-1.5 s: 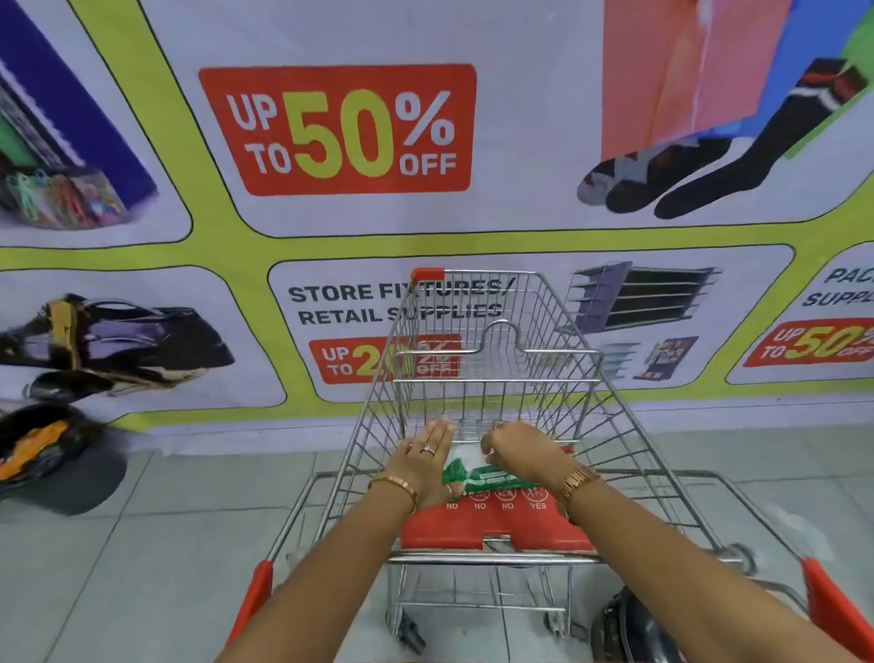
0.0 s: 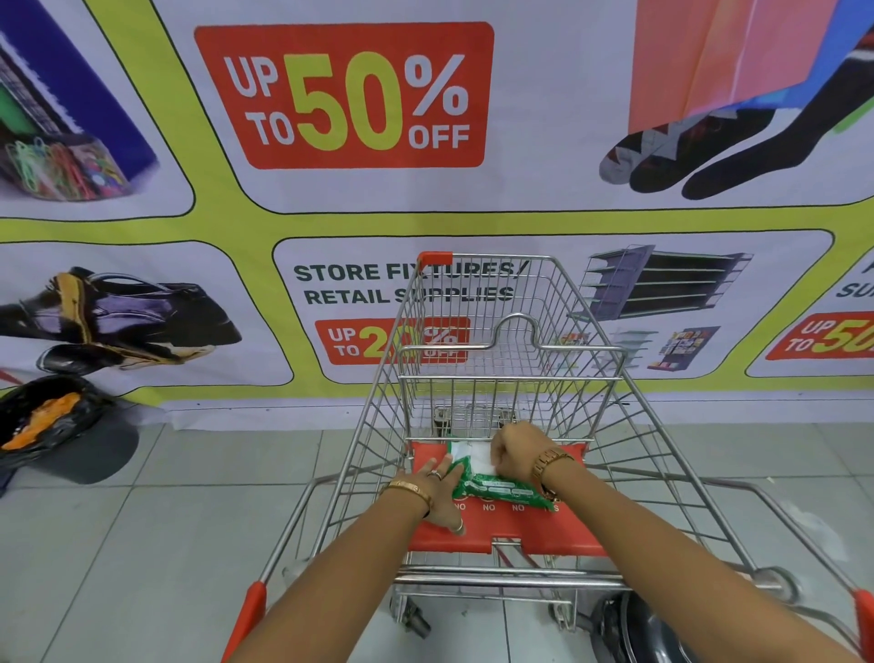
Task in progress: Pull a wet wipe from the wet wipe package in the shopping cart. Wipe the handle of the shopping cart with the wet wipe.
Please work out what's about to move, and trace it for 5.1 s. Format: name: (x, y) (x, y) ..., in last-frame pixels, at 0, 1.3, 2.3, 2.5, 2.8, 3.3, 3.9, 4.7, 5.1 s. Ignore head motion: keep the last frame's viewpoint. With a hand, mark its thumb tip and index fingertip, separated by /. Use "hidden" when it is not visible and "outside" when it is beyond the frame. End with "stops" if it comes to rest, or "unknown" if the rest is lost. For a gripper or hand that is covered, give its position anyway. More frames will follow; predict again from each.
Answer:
white wet wipe: hidden (521, 408) (479, 402) (483, 411) (478, 476) outside outside outside outside
left hand: (460, 531)/(462, 461) (479, 477)/(470, 469) (454, 411)/(461, 418) (413, 400)/(424, 398) (385, 436)/(400, 429) outside/(392, 634) outside (322, 576)/(312, 503) (336, 587)/(323, 505)
right hand: (502, 462)/(495, 464) (529, 392)/(527, 394) (510, 380)/(508, 386) (562, 402)/(547, 409) (590, 465)/(561, 444) outside/(581, 643) outside outside outside/(539, 660)

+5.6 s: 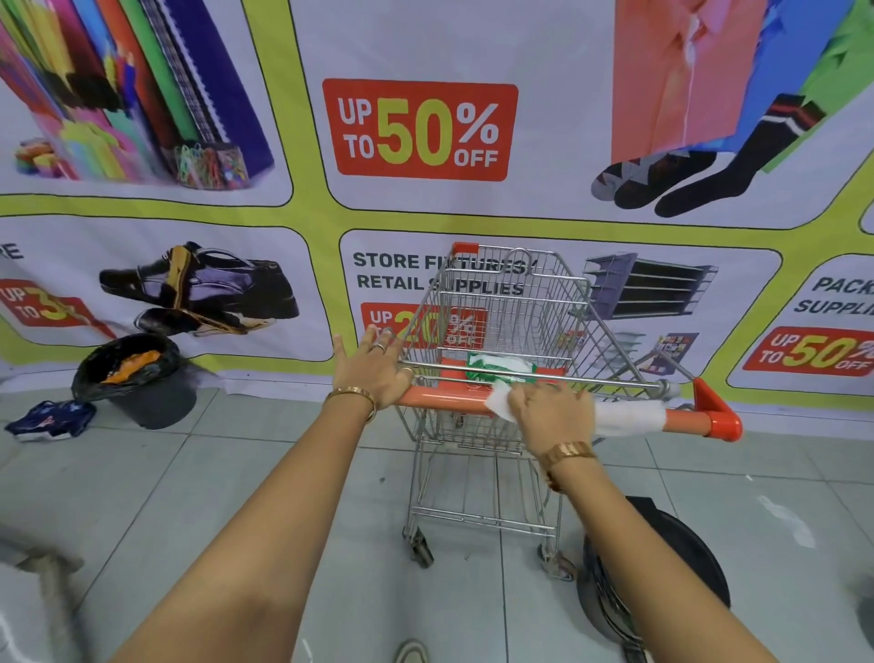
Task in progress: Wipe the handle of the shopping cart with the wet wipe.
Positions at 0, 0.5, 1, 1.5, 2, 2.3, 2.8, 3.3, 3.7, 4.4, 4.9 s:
white wet wipe: (587, 413) (586, 416) (575, 418) (567, 417) (552, 411) (635, 417) (674, 429) (665, 433) (665, 432) (606, 426) (647, 428)
left hand: (407, 365)/(400, 332) (414, 365)/(402, 335) (418, 365)/(403, 335) (417, 364)/(399, 335) (411, 365)/(405, 336) (423, 365)/(415, 337) (419, 365)/(416, 312) (499, 379)/(482, 333) (489, 377)/(479, 333) (491, 377)/(487, 335) (497, 378)/(495, 340)
right hand: (525, 392)/(525, 399) (519, 392)/(518, 401) (508, 389)/(503, 395) (500, 387)/(494, 394) (489, 383)/(494, 406) (562, 386)/(565, 413) (597, 394)/(596, 423) (599, 399)/(593, 417) (588, 400)/(585, 403) (523, 396)/(520, 398) (576, 395)/(574, 403)

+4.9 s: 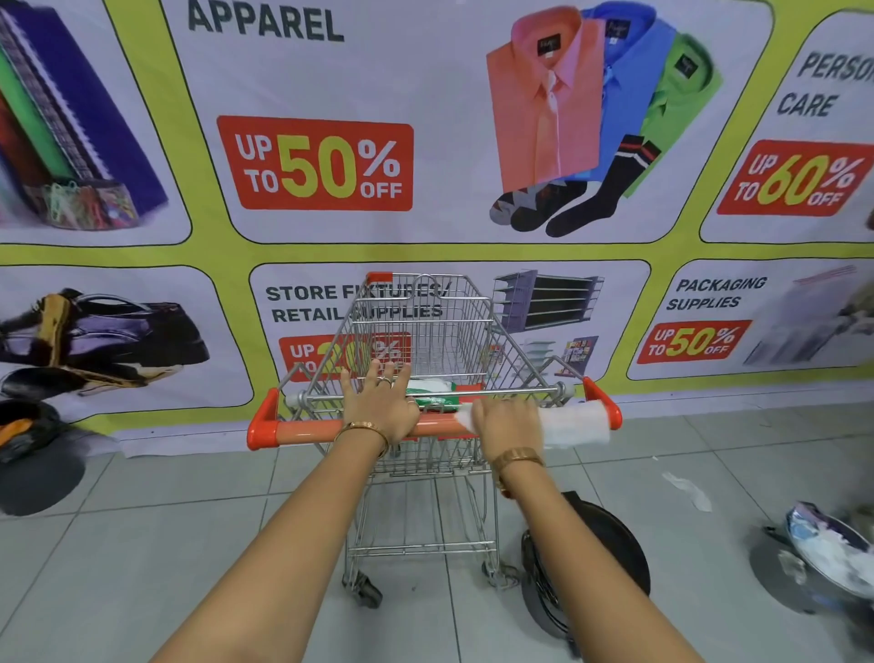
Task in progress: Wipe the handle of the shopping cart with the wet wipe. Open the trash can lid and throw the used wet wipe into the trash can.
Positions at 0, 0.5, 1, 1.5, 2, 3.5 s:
white wet wipe: (545, 422) (572, 421) (566, 420) (582, 421) (489, 376) (822, 488)
left hand: (410, 395)/(406, 358) (405, 395)/(398, 360) (407, 397)/(399, 359) (403, 396)/(394, 361) (423, 370)/(403, 371) (731, 447)/(745, 446)
right hand: (482, 401)/(483, 409) (496, 406)/(497, 413) (501, 405)/(496, 421) (528, 398)/(522, 410) (493, 350)/(462, 353) outside

